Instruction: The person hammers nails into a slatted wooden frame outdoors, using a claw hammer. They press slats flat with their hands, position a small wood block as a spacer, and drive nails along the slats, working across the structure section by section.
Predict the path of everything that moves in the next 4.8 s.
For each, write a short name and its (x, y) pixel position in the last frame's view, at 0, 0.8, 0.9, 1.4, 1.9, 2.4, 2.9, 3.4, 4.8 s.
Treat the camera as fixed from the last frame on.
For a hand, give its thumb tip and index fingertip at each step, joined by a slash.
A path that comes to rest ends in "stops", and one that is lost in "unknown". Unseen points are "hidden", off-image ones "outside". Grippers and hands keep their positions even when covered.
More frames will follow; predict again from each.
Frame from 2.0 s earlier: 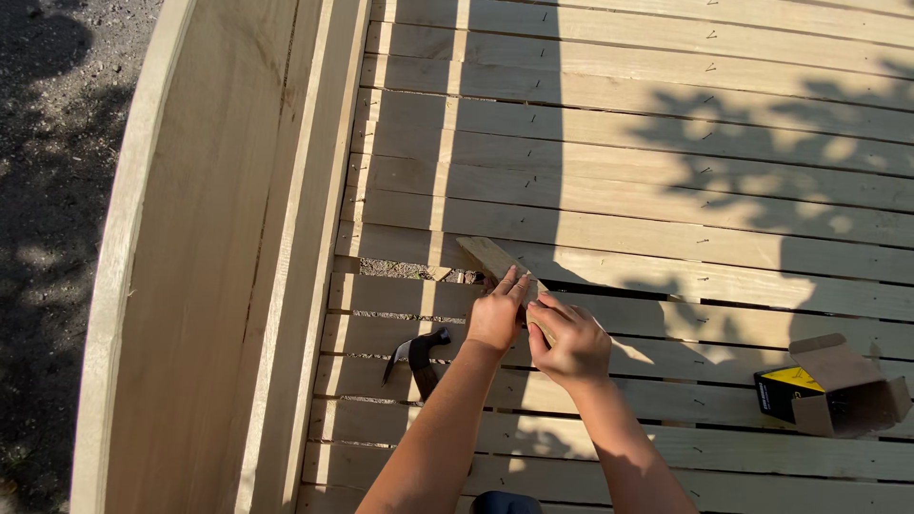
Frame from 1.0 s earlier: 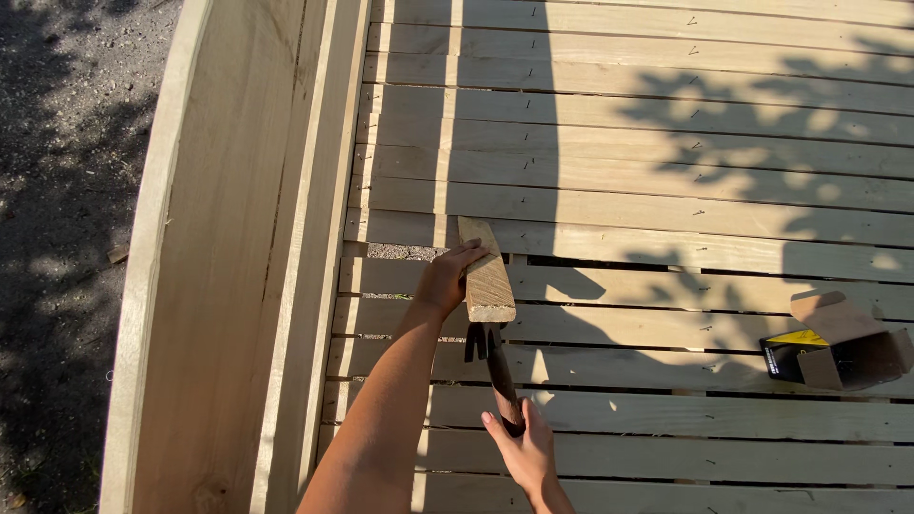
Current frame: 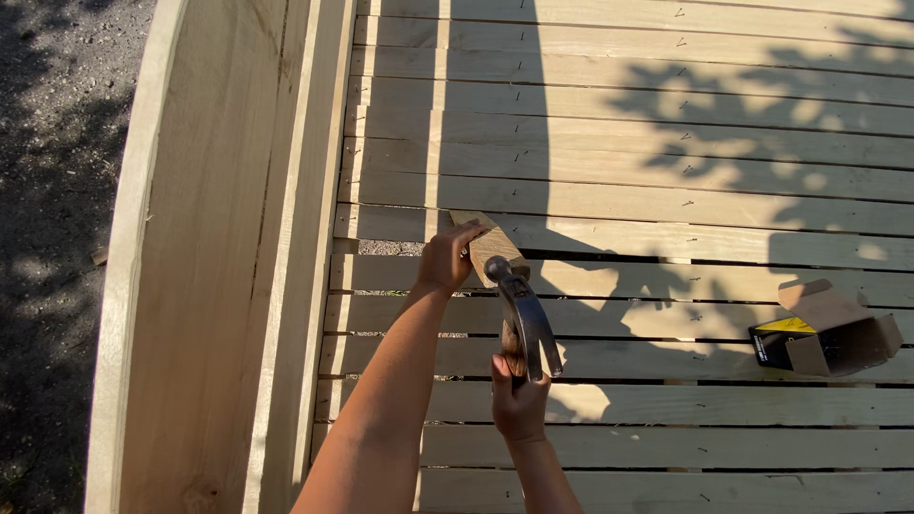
claw hammer: (520, 336) (548, 392) (532, 328) (551, 360) (544, 346) (525, 288) (536, 208) (520, 214) (538, 223)
wedge-shaped wood block: (490, 243) (499, 245) (499, 238) (462, 257) (473, 240) (480, 214) (486, 188) (479, 184) (486, 154)
left hand: (477, 243)/(485, 222) (480, 243)/(487, 221) (480, 240)/(485, 218) (462, 256)/(469, 227) (466, 239)/(470, 212) (470, 217)/(472, 198) (475, 211)/(467, 199) (473, 209)/(464, 194) (470, 181)/(463, 167)
right hand: (501, 363)/(507, 357) (510, 390)/(514, 384) (509, 354)/(507, 372) (519, 375)/(519, 366) (524, 375)/(516, 373) (512, 318)/(509, 319) (516, 241)/(512, 258) (518, 245)/(512, 270) (529, 243)/(534, 264)

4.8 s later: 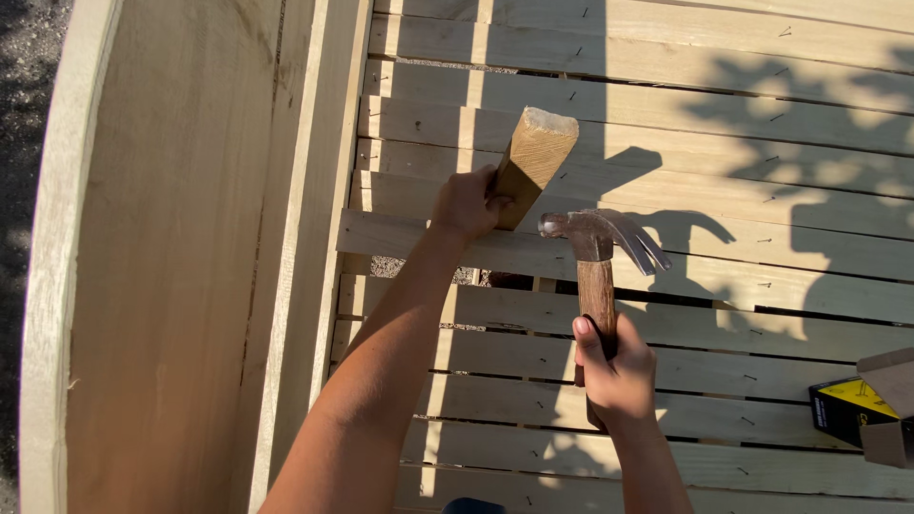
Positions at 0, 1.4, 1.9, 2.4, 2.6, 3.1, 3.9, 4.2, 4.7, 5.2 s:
claw hammer: (596, 293) (625, 207) stops
wedge-shaped wood block: (528, 168) (483, 245) (482, 218) (503, 204) (505, 200) (507, 222) (484, 288) stops
long wooden slat: (657, 274) (657, 274) (613, 267) (678, 277) (680, 279) (679, 278) (580, 264) (573, 266) (556, 266) (554, 271)
left hand: (507, 199)/(498, 181) (487, 252)/(488, 232) (436, 246)/(437, 223) (462, 250)/(446, 223) (459, 249)/(445, 225) (455, 246)/(443, 228) (427, 252)/(416, 229) (427, 251)/(416, 227) (427, 250)/(416, 227) (429, 245)/(415, 239)
right hand: (580, 313)/(582, 334) (456, 294)/(471, 266) (494, 169)/(506, 187) (520, 146)/(539, 166) (512, 126)/(532, 153) (501, 229)/(510, 213) (512, 257)/(539, 240) (510, 294)/(522, 280) (434, 251)/(432, 229) (437, 250)/(433, 240)

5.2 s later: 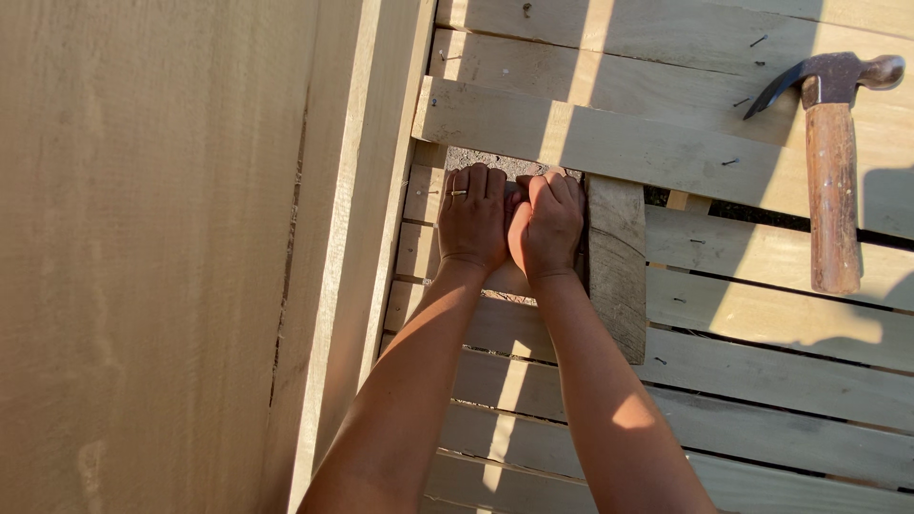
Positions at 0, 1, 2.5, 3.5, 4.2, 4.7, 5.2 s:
claw hammer: (831, 160) (831, 160) (831, 160) (831, 160) (831, 160) (562, 147) (603, 99)
long wooden slat: (671, 240) (721, 253) (690, 236) (689, 239) (692, 240) (689, 246) (691, 234)
left hand: (515, 193)/(497, 183) (510, 198)/(502, 191) (512, 194)/(502, 185) (520, 196)/(507, 179) (517, 196)/(505, 188) (520, 185)/(507, 181) (521, 179)/(510, 165)
right hand: (529, 201)/(526, 188) (527, 209)/(524, 195) (524, 206)/(526, 178) (530, 214)/(534, 183) (554, 149)/(592, 102) (542, 193)/(569, 198) (545, 186)/(535, 162)

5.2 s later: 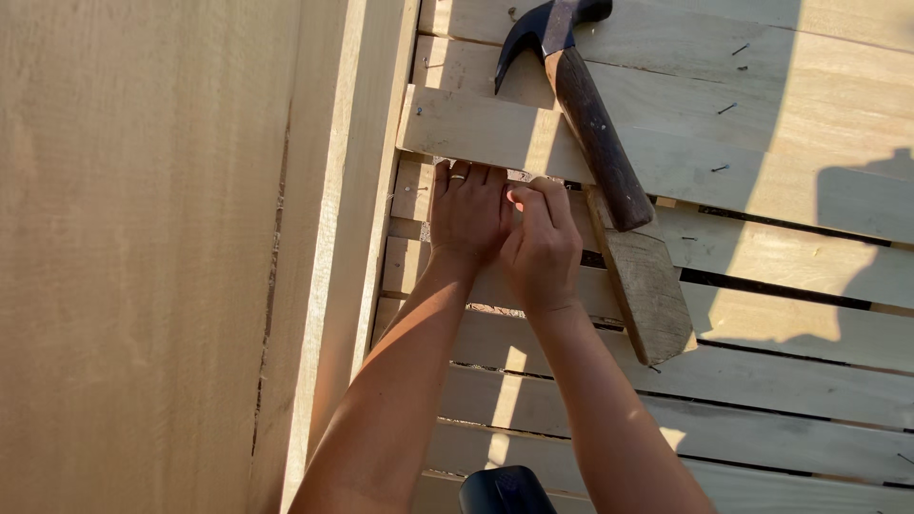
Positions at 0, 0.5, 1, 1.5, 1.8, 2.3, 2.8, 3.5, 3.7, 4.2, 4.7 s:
claw hammer: (583, 107) (583, 107) (583, 107) (583, 107) (583, 107) (590, 94) (476, 248) (457, 235) (485, 239) (483, 240) (490, 226)
left hand: (509, 186)/(496, 172) (503, 215)/(494, 174) (500, 223)/(494, 186) (500, 220)/(490, 184) (499, 222)/(490, 187) (498, 221)/(491, 187) (498, 221)/(490, 184) (499, 219)/(492, 182) (490, 220)/(480, 186) (452, 268)/(441, 228) (429, 297)/(424, 271)
right hand: (535, 194)/(525, 169) (518, 203)/(521, 189) (516, 203)/(519, 195) (516, 203)/(518, 196) (516, 206)/(518, 190) (571, 123)/(616, 109) (473, 273)/(497, 258) (462, 269)/(490, 259) (478, 270)/(496, 270) (471, 284)/(494, 284) (459, 273)/(483, 270)

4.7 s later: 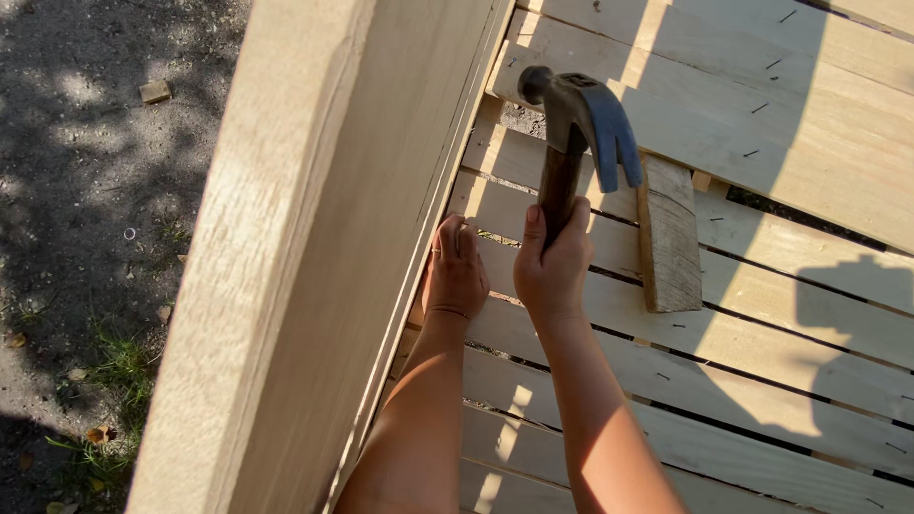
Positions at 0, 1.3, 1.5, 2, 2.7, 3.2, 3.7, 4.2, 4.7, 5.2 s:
claw hammer: (564, 164) (524, 270) (548, 409) outside outside outside hidden hidden hidden (767, 383)
left hand: (473, 252)/(474, 226) (470, 324)/(469, 293) (489, 400)/(490, 381) outside outside outside outside outside outside (674, 342)/(690, 329)
right hand: (528, 205)/(544, 211) (507, 278)/(526, 290) (514, 412)/(526, 424) outside outside outside outside unknown

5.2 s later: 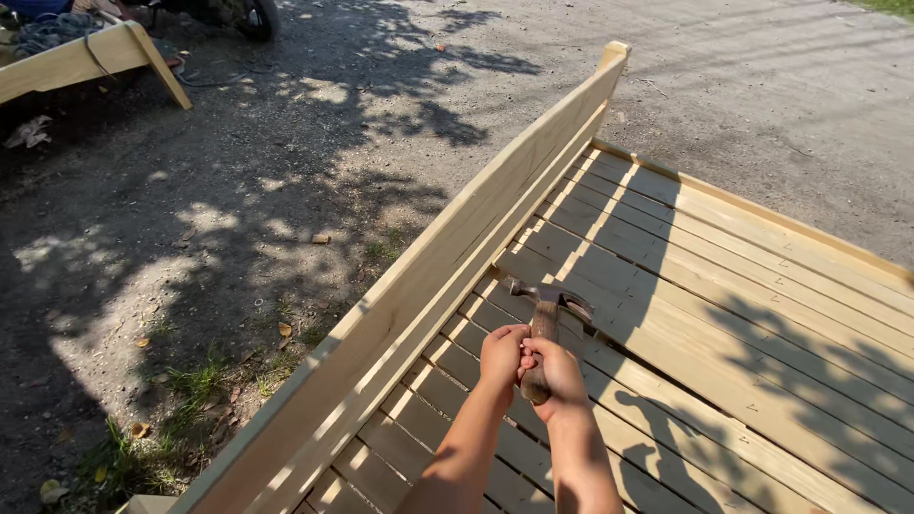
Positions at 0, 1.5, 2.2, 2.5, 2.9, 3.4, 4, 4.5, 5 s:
claw hammer: (543, 333) (659, 353) (635, 413) (649, 418) (643, 422) stops
wedge-shaped wood block: (566, 357) (566, 357) (566, 357) (566, 357) (563, 345) (628, 329) (642, 319) stops
long wooden slat: (685, 350) (685, 350) (685, 350) (685, 350) (685, 350) (612, 339) (603, 336) (611, 342) (615, 344)
left hand: (523, 328)/(531, 329) (605, 342)/(613, 343) (537, 391)/(534, 386) (525, 376)/(522, 367) (537, 314)/(537, 289) (542, 306)/(540, 290) (535, 310)/(539, 295) stops
right hand: (529, 339)/(529, 344) (624, 358)/(620, 365) (621, 440)/(643, 424) (621, 418)/(644, 406) (547, 374)/(579, 352) (619, 366)/(649, 344) (548, 317)/(561, 305) (545, 318)/(560, 306) (632, 350)/(671, 335)

